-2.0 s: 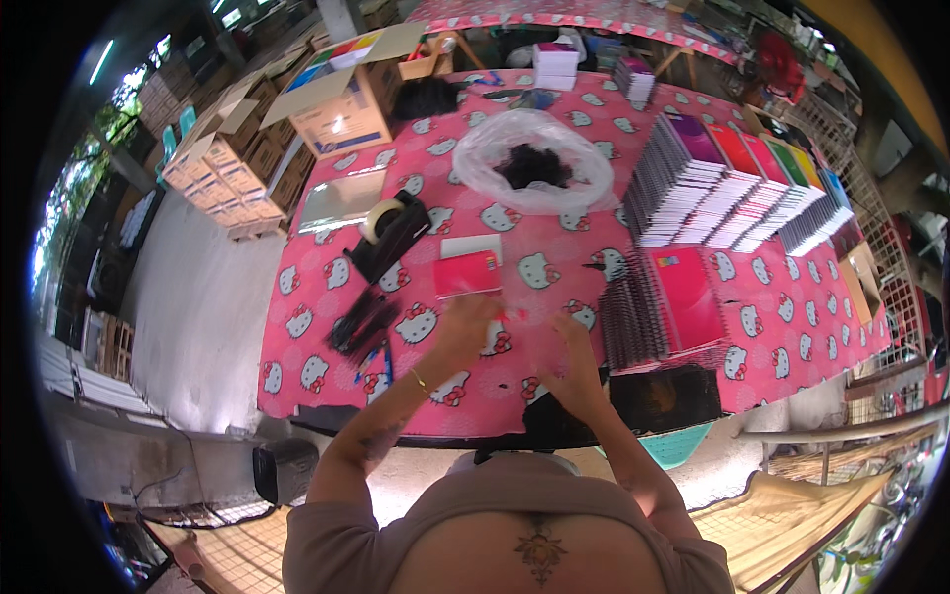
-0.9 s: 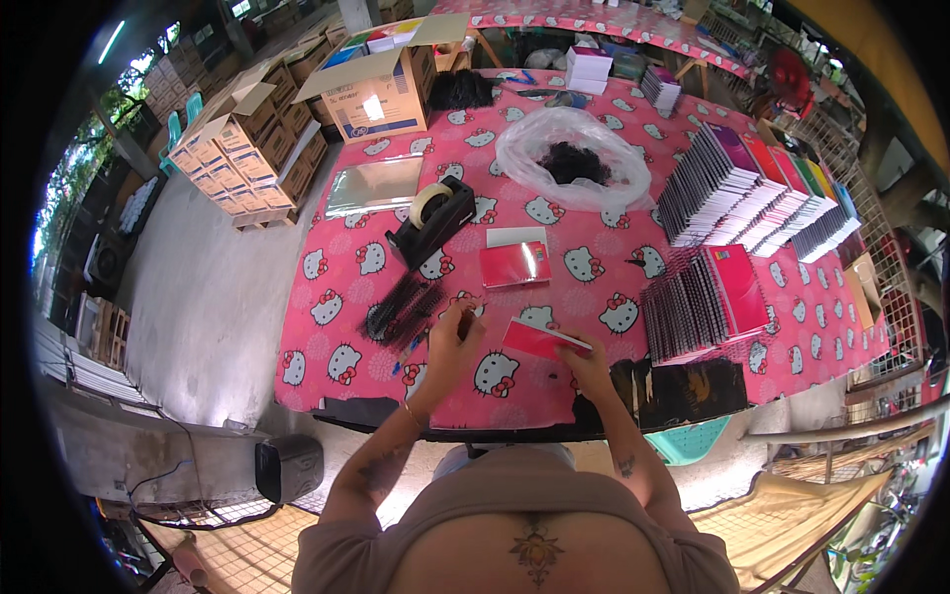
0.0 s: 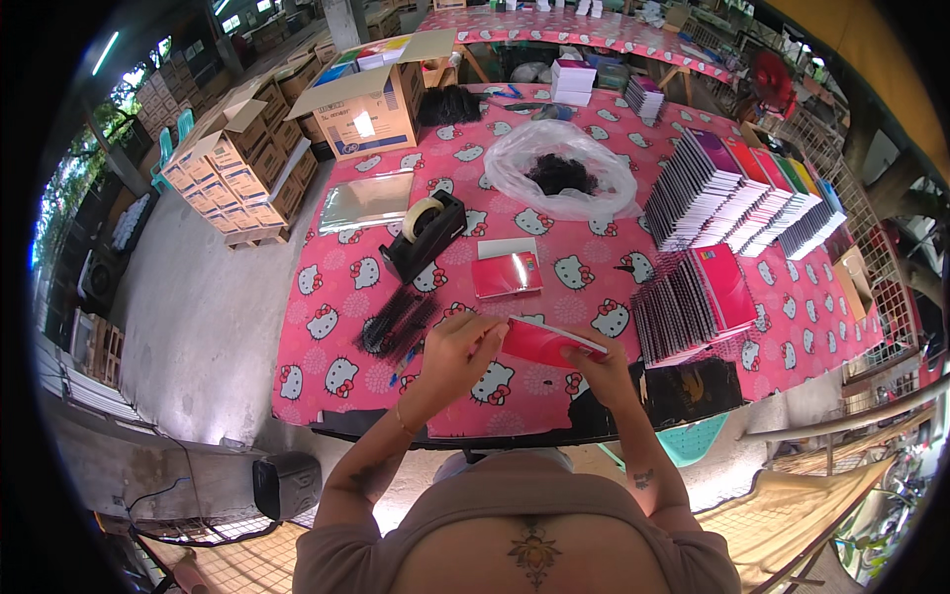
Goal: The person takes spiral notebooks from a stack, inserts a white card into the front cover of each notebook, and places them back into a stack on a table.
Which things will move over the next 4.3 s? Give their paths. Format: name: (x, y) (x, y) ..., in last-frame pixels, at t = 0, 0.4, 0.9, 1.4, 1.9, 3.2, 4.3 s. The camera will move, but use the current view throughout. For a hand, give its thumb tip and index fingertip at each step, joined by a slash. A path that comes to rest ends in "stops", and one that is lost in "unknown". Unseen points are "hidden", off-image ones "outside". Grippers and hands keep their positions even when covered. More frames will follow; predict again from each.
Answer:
pink notebook: (551, 345) (549, 345) (546, 342) (539, 351) (562, 360) (572, 342) (578, 340)
black spiral coil: (478, 322) (475, 318) (473, 316) (471, 321) (492, 338) (522, 311) (541, 299)
left hand: (500, 333)/(499, 321) (497, 331)/(495, 318) (492, 324)/(493, 310) (491, 330)/(489, 316) (525, 356)/(524, 341) (574, 368)/(543, 310) (600, 351)/(576, 287)
right hand: (564, 353)/(561, 331) (562, 355)/(559, 333) (558, 353)/(555, 331) (552, 359)/(549, 337) (580, 366)/(570, 344) (591, 346)/(583, 322) (589, 350)/(588, 314)

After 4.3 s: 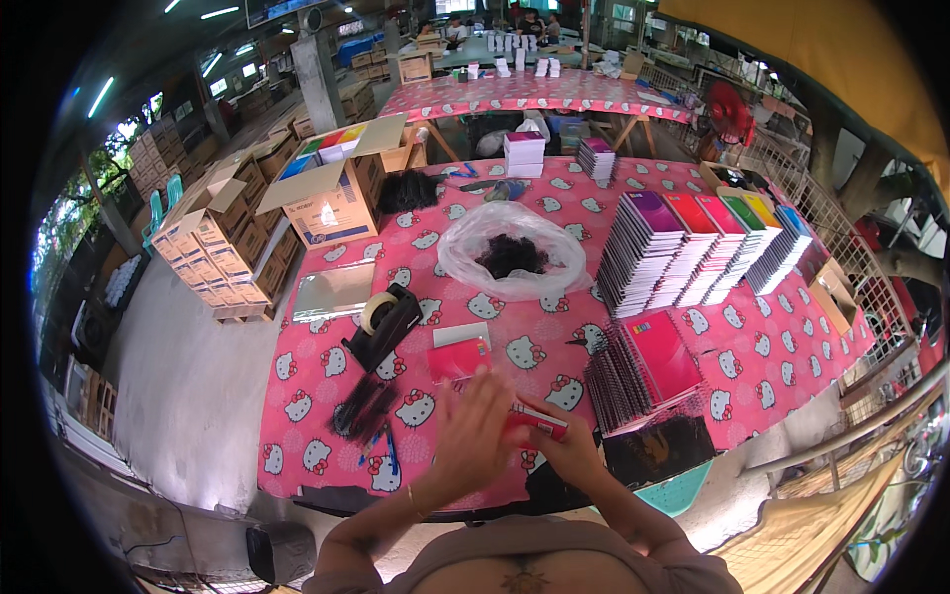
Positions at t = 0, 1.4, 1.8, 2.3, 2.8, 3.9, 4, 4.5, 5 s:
pink notebook: (522, 420) (564, 405) (559, 424) (576, 438) (663, 356) stops
pink notebook: (459, 358) (459, 358) (459, 358) (459, 358) (459, 358) (506, 430) (499, 432) (499, 434) (501, 414)
black spiral coil: (482, 386) (561, 390) (564, 410) (579, 416) (639, 362) stops
left hand: (527, 436)/(500, 379) (569, 417)/(569, 386) (563, 419)/(570, 400) (571, 429)/(586, 415) (638, 383)/(661, 371) (487, 439)/(497, 414) (480, 441)/(477, 414) (379, 412)/(372, 401) (384, 404)/(378, 374)
right hand: (523, 433)/(521, 400) (553, 421)/(579, 348) (597, 415)/(595, 404) (600, 422)/(601, 411) (672, 402)/(693, 362) (513, 436)/(519, 408) (504, 438)/(509, 415) (503, 439)/(502, 427) (504, 424)/(505, 410)

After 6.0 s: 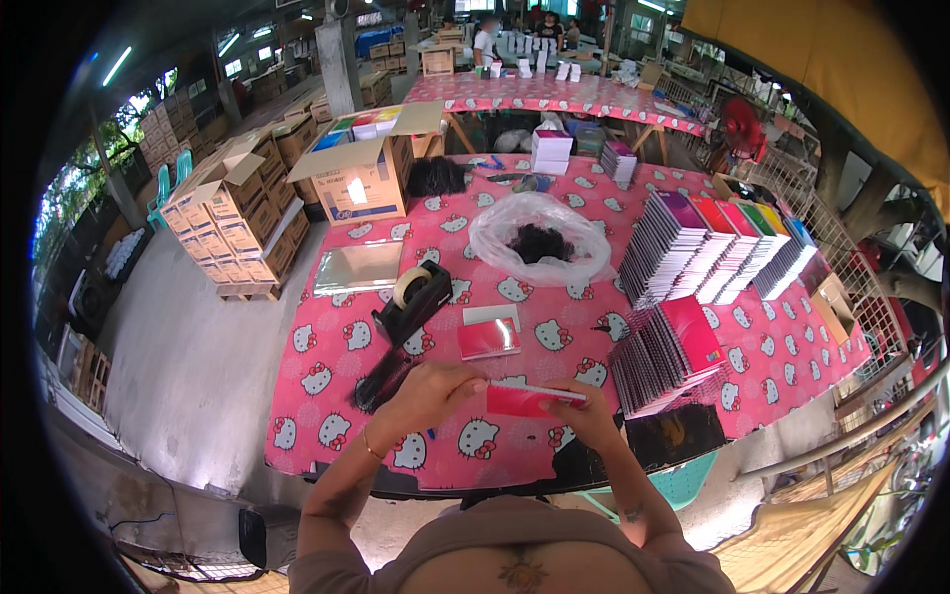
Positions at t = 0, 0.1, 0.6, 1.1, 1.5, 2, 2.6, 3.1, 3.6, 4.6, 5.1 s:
pink notebook: (533, 401) (536, 402) (553, 394) (554, 391) (553, 399) (571, 392) (566, 395) (557, 407) (555, 418) (548, 399) (563, 399)
black spiral coil: (463, 382) (472, 382) (498, 355) (531, 357) (547, 373) (568, 375) (570, 377) (561, 389) (559, 397) (556, 379) (569, 389)
left hand: (477, 389)/(481, 375) (488, 393)/(488, 378) (533, 417)/(511, 363) (546, 425)/(522, 365) (565, 408)/(536, 340) (592, 431)/(580, 358) (604, 437)/(599, 383) (564, 410)/(570, 388) (558, 414)/(561, 396) (554, 394)/(555, 376) (566, 401)/(571, 384)
right hand: (543, 407)/(542, 390) (545, 408)/(542, 390) (554, 401)/(553, 381) (552, 398)/(549, 378) (558, 399)/(565, 359) (562, 406)/(575, 353) (570, 411)/(598, 342) (576, 416)/(579, 384) (579, 411)/(578, 390) (575, 391)/(575, 374) (593, 400)/(588, 393)

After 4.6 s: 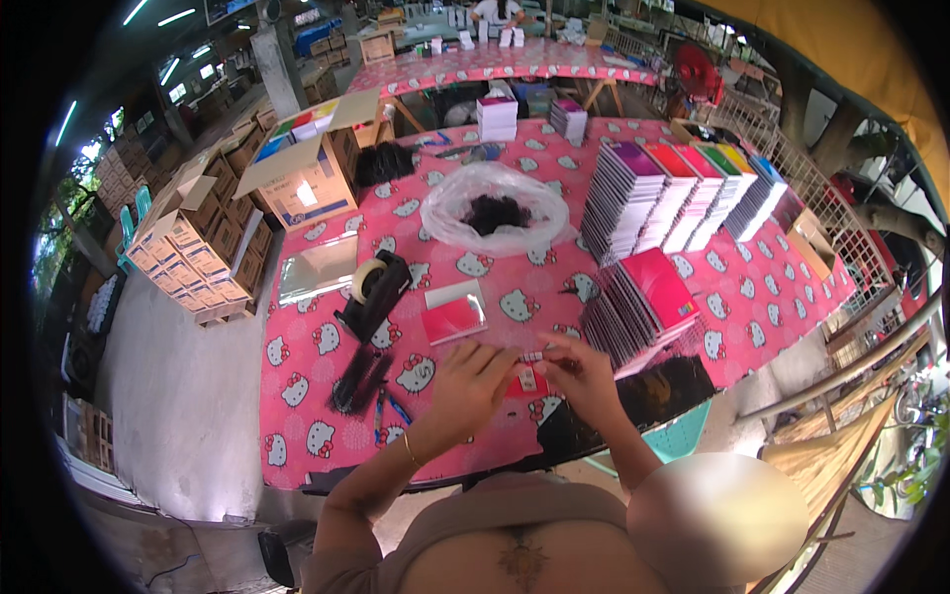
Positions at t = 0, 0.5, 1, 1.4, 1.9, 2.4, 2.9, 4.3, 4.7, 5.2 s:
pink notebook: (514, 377) (528, 376) (586, 372) (697, 271) (664, 288) stops
pink notebook: (453, 319) (453, 319) (453, 319) (453, 319) (452, 318) (514, 374) (510, 385) (504, 371) (504, 373) (504, 382)
black spiral coil: (517, 356) (530, 366) (599, 355) (735, 263) (643, 295) stops
left hand: (518, 372)/(516, 353) (532, 378)/(533, 360) (596, 372)/(604, 354) (686, 247)/(689, 223) (501, 299)/(497, 284) (491, 369)/(498, 352) (416, 374)/(398, 360) (442, 370)/(438, 359) (436, 372)/(433, 359) (451, 387)/(449, 369)
right hand: (543, 364)/(540, 347) (561, 372)/(555, 365) (613, 363)/(618, 350) (705, 272)/(691, 237) (736, 287)/(741, 258) (545, 373)/(549, 345) (518, 393)/(516, 382) (519, 376)/(513, 358) (520, 380)/(516, 364) (522, 388)/(510, 370)

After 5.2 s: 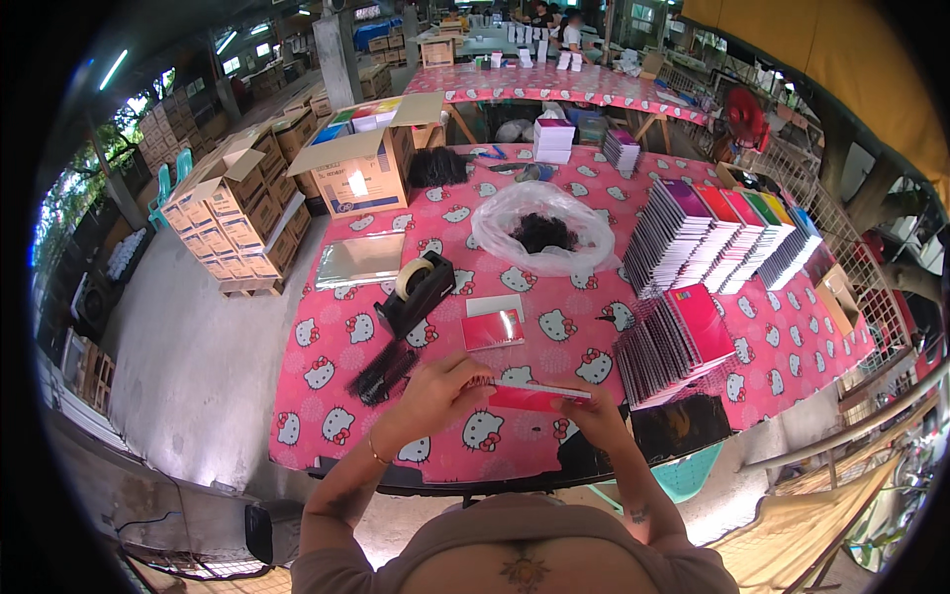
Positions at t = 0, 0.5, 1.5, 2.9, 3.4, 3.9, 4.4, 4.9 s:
pink notebook: (536, 396) (555, 399) (572, 379) (559, 382) (572, 367) (575, 352) (579, 373) (593, 392)
black spiral coil: (469, 382) (489, 385) (518, 350) (494, 341) (520, 343) (534, 328) (557, 356) (572, 376)
left hand: (490, 393)/(491, 375) (505, 400)/(509, 374) (550, 396)/(516, 331) (559, 409)/(532, 345) (580, 411)/(558, 336) (594, 410)/(577, 340) (569, 371)/(573, 351) (583, 397)/(591, 377)
right hand: (555, 404)/(546, 385) (566, 402)/(555, 384) (566, 385)/(562, 363) (555, 391)/(550, 358) (559, 381)/(560, 341) (566, 372)/(576, 319) (589, 379)/(593, 346) (614, 397)/(612, 387)

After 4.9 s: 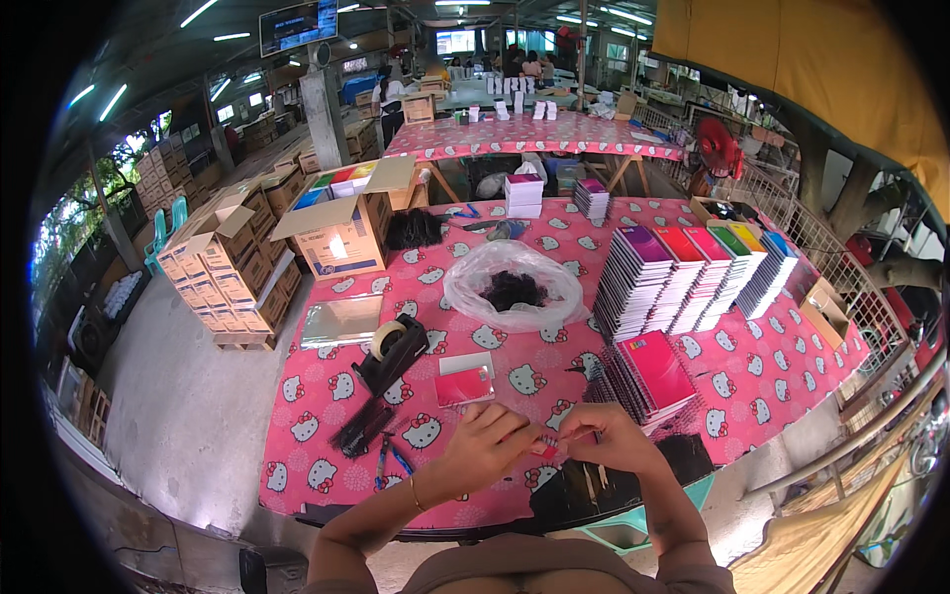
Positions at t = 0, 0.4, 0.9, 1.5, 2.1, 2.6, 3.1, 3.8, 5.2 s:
pink notebook: (524, 445) (519, 446) (556, 423) (634, 390) (660, 343) (650, 367) (655, 336) (653, 375) (675, 374)
pink notebook: (465, 386) (465, 386) (465, 386) (465, 386) (465, 386) (465, 386) (465, 386) (465, 386) (514, 459)
black spiral coil: (522, 429) (520, 428) (560, 418) (666, 379) (685, 331) (626, 378) (627, 332) (631, 382) (655, 381)
left hand: (535, 448)/(539, 430) (549, 445)/(550, 427) (550, 430)/(553, 407) (585, 340)/(572, 289) (646, 331)/(645, 299) (624, 352)/(628, 323) (644, 346)/(649, 314) (544, 384)/(542, 364) (433, 447)/(428, 431)
right hand: (567, 447)/(564, 438) (566, 432)/(569, 425) (581, 431)/(587, 408) (662, 420)/(676, 360) (696, 351)/(698, 319) (681, 364)/(683, 337) (725, 363)/(707, 337) (673, 397)/(674, 363) (521, 464)/(523, 452)

